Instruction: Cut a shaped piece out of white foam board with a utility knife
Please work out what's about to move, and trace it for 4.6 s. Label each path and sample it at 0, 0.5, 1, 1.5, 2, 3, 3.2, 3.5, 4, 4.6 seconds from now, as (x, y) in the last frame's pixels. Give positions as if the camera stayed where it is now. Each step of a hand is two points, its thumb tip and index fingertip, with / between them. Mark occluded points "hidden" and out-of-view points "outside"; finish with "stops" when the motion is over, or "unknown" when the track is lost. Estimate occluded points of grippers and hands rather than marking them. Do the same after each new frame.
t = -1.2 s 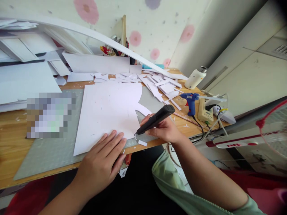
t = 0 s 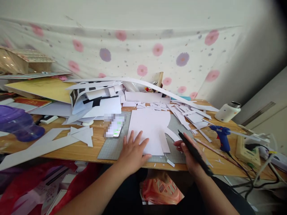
large white foam board piece with curved arm: (149, 130) (150, 130) (151, 124) (142, 94) (138, 93) (147, 98) (147, 97) (147, 97) (145, 98) (152, 113)
black utility knife: (194, 152) (178, 154) (178, 153) (176, 137) (156, 112) (159, 117) (158, 118) (160, 120) (168, 115) (181, 136)
left hand: (147, 155)/(147, 141) (126, 131)/(126, 130) (154, 137)/(154, 131) (143, 110)/(142, 103) (138, 108)/(136, 102) (145, 115)/(143, 111) (146, 114)/(143, 111) (146, 114)/(144, 110) (151, 115)/(151, 110) (155, 127)/(150, 121)
right hand: (181, 143)/(181, 134) (174, 146)/(174, 138) (171, 143)/(173, 135) (175, 148)/(172, 131) (155, 117)/(154, 107) (156, 119)/(155, 119) (155, 120)/(155, 122) (158, 122)/(158, 125) (163, 114)/(164, 118) (176, 126)/(176, 130)

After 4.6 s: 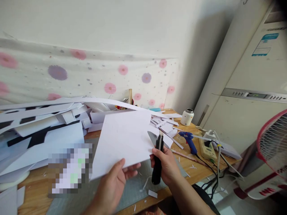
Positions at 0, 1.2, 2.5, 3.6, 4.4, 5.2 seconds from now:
large white foam board piece with curved arm: (124, 139) (127, 156) (121, 159) stops
black utility knife: (158, 158) (166, 172) (157, 153) (156, 158) (154, 163) (156, 167)
left hand: (128, 158)/(124, 147) (126, 198)/(136, 174) (142, 195)/(148, 180) (138, 196)/(147, 181) stops
right hand: (152, 147)/(153, 151) (163, 174)/(165, 152) (143, 155)/(145, 151) (143, 158)/(142, 153) (142, 161)/(141, 156) (145, 165)/(143, 160)

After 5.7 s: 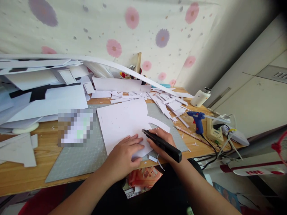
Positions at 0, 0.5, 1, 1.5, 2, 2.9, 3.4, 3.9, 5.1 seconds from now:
black utility knife: (162, 145) (165, 148) (170, 154) (179, 169) (185, 179) (159, 132) (157, 133) (167, 148) (162, 112)
left hand: (137, 158)/(145, 149) (138, 158)/(145, 148) (138, 157)/(145, 148) (138, 157)/(144, 148) (137, 157)/(144, 148) (136, 158)/(146, 149) (136, 158)/(145, 149) (137, 156)/(145, 148) (136, 159)/(144, 142)
right hand: (149, 140)/(148, 135) (152, 142)/(150, 137) (155, 148)/(153, 143) (162, 159)/(160, 152) (166, 165)/(164, 156) (145, 130)/(145, 125) (144, 131)/(144, 126) (153, 144)/(151, 140) (153, 120)/(151, 116)

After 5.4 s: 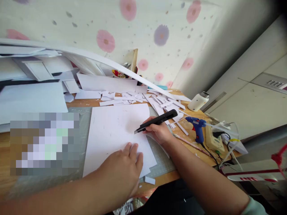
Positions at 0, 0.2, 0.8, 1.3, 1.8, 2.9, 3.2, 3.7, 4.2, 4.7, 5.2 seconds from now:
black utility knife: (156, 121) (156, 121) (156, 121) (156, 122) (157, 122) (156, 122) (155, 123) (156, 123) (157, 122) (158, 122) (169, 134)
left hand: (134, 179)/(140, 156) (134, 179)/(141, 158) (138, 178)/(140, 158) (137, 180)/(140, 159) (137, 178)/(139, 158) (137, 178)/(140, 157) (137, 179)/(140, 157) (138, 177)/(140, 157) (139, 177)/(140, 157) (140, 180)/(141, 156) (141, 175)/(141, 152)
right hand: (147, 127)/(146, 124) (147, 129)/(145, 126) (144, 131)/(142, 126) (143, 132)/(141, 128) (145, 133)/(142, 127) (144, 130)/(143, 126) (143, 131)/(143, 127) (142, 132)/(141, 130) (144, 131)/(144, 130) (147, 131)/(145, 129) (151, 132)/(153, 127)

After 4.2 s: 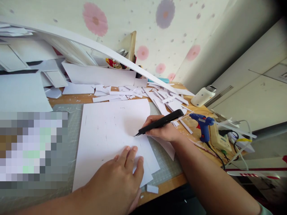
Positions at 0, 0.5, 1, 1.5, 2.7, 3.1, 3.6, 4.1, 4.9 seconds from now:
black utility knife: (160, 122) (161, 122) (175, 138) (163, 142) (169, 169) (198, 208) (161, 151) (158, 150) (158, 150)
left hand: (139, 185)/(141, 160) (141, 188)/(141, 160) (142, 182)/(141, 155) (141, 182)/(142, 155) (137, 178)/(137, 160) (136, 175)/(134, 162) (133, 183)/(138, 166) (137, 181)/(141, 164) (138, 182)/(140, 165)
right hand: (145, 134)/(144, 132) (148, 132)/(146, 130) (153, 135)/(155, 129) (145, 136)/(146, 133) (149, 157)/(148, 151) (166, 180)/(165, 176) (142, 141)/(143, 139) (140, 141)/(141, 138) (139, 141)/(141, 139)

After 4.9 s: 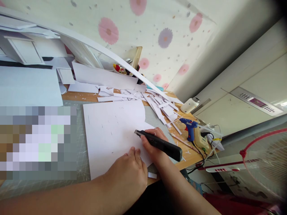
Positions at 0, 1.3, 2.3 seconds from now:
large white foam board piece with curved arm: (116, 133) (116, 133) (124, 143)
black utility knife: (158, 143) (165, 160) (174, 185)
left hand: (140, 171)/(141, 158) (136, 168)/(139, 160) (95, 182)/(97, 162)
right hand: (143, 136)/(145, 134) (148, 149)/(148, 149) (162, 166)/(162, 151)

